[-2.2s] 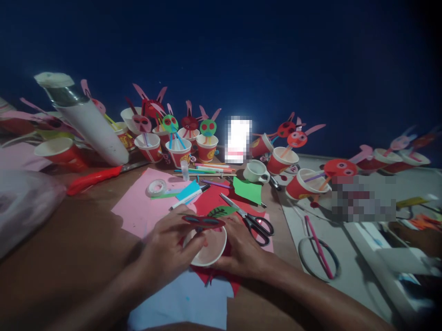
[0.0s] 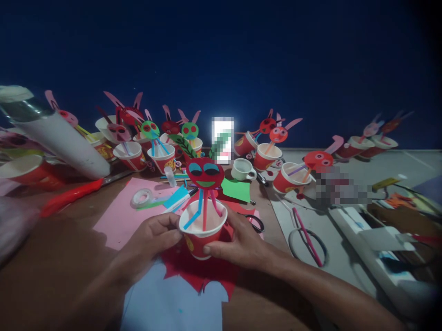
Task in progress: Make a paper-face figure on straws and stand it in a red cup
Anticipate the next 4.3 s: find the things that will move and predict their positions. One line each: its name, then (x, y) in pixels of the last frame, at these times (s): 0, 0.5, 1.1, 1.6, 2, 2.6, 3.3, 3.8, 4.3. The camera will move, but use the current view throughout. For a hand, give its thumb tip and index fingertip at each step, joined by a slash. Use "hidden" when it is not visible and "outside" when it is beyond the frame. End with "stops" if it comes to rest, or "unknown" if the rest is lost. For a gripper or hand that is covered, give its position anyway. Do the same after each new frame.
red paper-face figure on straws: (205, 175) (201, 178) (201, 177) (194, 182) (184, 197) (181, 199) (182, 203) (187, 197) (190, 198)
left hand: (184, 234)/(186, 230) (186, 235)/(181, 235) (183, 233)/(182, 224) (174, 218)/(179, 207) unknown
right hand: (203, 251)/(202, 207) (202, 247)/(203, 205) (205, 242)/(205, 202) (202, 250)/(201, 205) (202, 254)/(202, 210) stops

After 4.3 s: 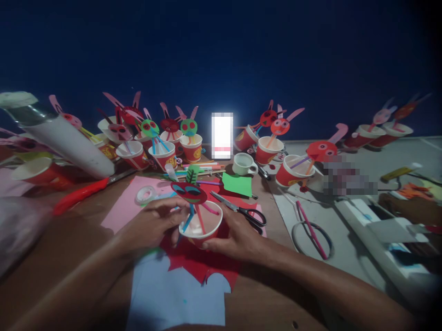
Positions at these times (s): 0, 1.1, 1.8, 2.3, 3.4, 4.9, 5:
red paper cup: (202, 224) (202, 223) (185, 218) (191, 231) (202, 232) (193, 212) (193, 211)
red paper-face figure on straws: (189, 193) (197, 177) (172, 166) (187, 175) (214, 171) (215, 161) (218, 163)
left hand: (190, 212)/(188, 216) (197, 226)/(186, 190) (176, 208)/(167, 186) (187, 220)/(173, 189) (182, 217)/(187, 227) (192, 219)/(184, 202) (192, 219)/(184, 203)
right hand: (202, 249)/(201, 205) (201, 244)/(202, 198) (219, 204)/(214, 196) (213, 213)/(209, 199) (216, 216)/(212, 187) (230, 195)/(228, 189) (227, 200)/(224, 196)

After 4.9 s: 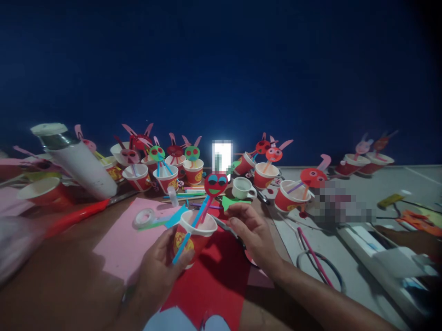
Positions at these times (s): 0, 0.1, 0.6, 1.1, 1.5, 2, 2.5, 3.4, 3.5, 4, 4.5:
red paper cup: (193, 236) (194, 236) (203, 246) (206, 249) (206, 254) (206, 251) (205, 248) (195, 247) (198, 249) (200, 255) hidden
red paper-face figure on straws: (216, 185) (220, 187) (239, 203) (239, 205) (233, 203) (232, 202) (229, 200) (202, 185) (206, 186) (213, 192) (235, 199)
left hand: (193, 244)/(185, 225) (193, 244)/(184, 226) (200, 260)/(191, 232) (204, 265)/(195, 235) (207, 275)/(198, 234) (206, 268)/(194, 232) (203, 263)/(192, 226) (188, 250)/(181, 228) (190, 253)/(186, 229) (194, 256)/(183, 231) unknown
right hand: (231, 218)/(229, 212) (229, 224)/(225, 219) (213, 260)/(208, 268) (212, 259)/(211, 271) (211, 261)/(210, 277) (213, 255)/(215, 270) (213, 248)/(211, 260) (231, 217)/(226, 223) (232, 212)/(227, 218) (232, 212)/(224, 211) (229, 221)/(223, 214)

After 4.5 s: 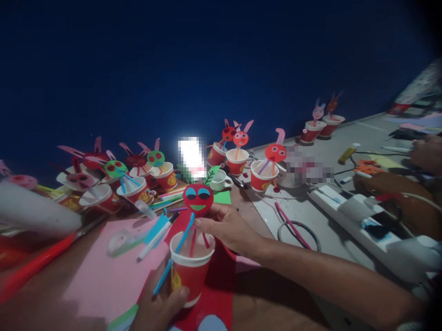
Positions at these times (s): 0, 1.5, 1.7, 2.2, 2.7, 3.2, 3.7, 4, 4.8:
red paper cup: hidden (202, 269) (202, 269) (208, 277) (209, 292) (209, 291) (201, 282) (200, 280) (204, 283)
red paper-face figure on straws: (198, 200) (200, 208) (196, 209) (197, 211) (187, 225) (184, 233) stops
right hand: (192, 226)/(189, 218) (193, 232)/(189, 229) (193, 233)/(189, 231) (193, 236)/(190, 235) (189, 251)/(183, 249) (185, 257)/(188, 261) (186, 254)/(187, 253) (186, 247)/(188, 248) (188, 254)/(192, 253)

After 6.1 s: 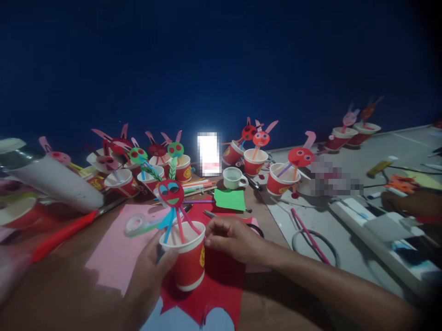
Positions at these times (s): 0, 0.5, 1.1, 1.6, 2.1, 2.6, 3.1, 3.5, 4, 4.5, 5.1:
red paper cup: (185, 257) (185, 255) (187, 256) (186, 251) (194, 252) (194, 251) (196, 249) (197, 247) (197, 247) (199, 243) (200, 237)
red paper-face figure on straws: (170, 194) (177, 196) (180, 197) (177, 197) (194, 197) (193, 198) (195, 192) (199, 187) (194, 194) (195, 190) (205, 177)
left hand: (178, 239)/(177, 220) (179, 241)/(172, 225) (179, 241)/(173, 225) (179, 241)/(171, 222) (183, 249)/(184, 224) (181, 239)/(188, 220) (169, 233)/(178, 224) (173, 236)/(181, 236) (184, 247)/(179, 251) (180, 243)/(180, 237) (195, 254)/(193, 227)
right hand: (204, 242)/(205, 242) (207, 239)/(202, 246) (211, 239)/(213, 245) (208, 238)/(205, 240) (199, 252)/(195, 224) (201, 251)/(196, 225) (203, 239)/(196, 220) (205, 236)/(199, 216) (204, 241)/(198, 220) (206, 238)/(202, 212) (212, 226)/(210, 201)

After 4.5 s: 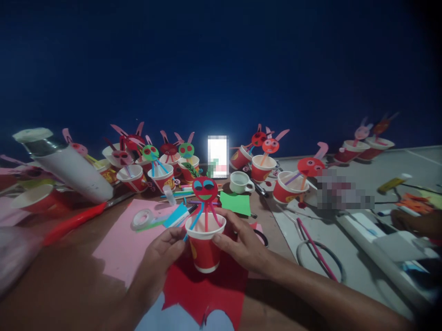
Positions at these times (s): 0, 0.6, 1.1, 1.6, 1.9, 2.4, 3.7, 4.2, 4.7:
red paper cup: (206, 242) (207, 236) (179, 222) (155, 210) (139, 203) (137, 235) (165, 246) (165, 242) (164, 234)
red paper-face figure on straws: (205, 190) (215, 179) (179, 173) (124, 160) (115, 152) (95, 176) (101, 197) (115, 190) (132, 190)
left hand: (188, 240)/(187, 235) (202, 252)/(200, 227) (176, 242)/(174, 216) (152, 230)/(153, 220) (133, 224)/(138, 211) (130, 267)/(141, 259) unknown
right hand: (214, 237)/(210, 212) (220, 227)/(219, 202) unknown

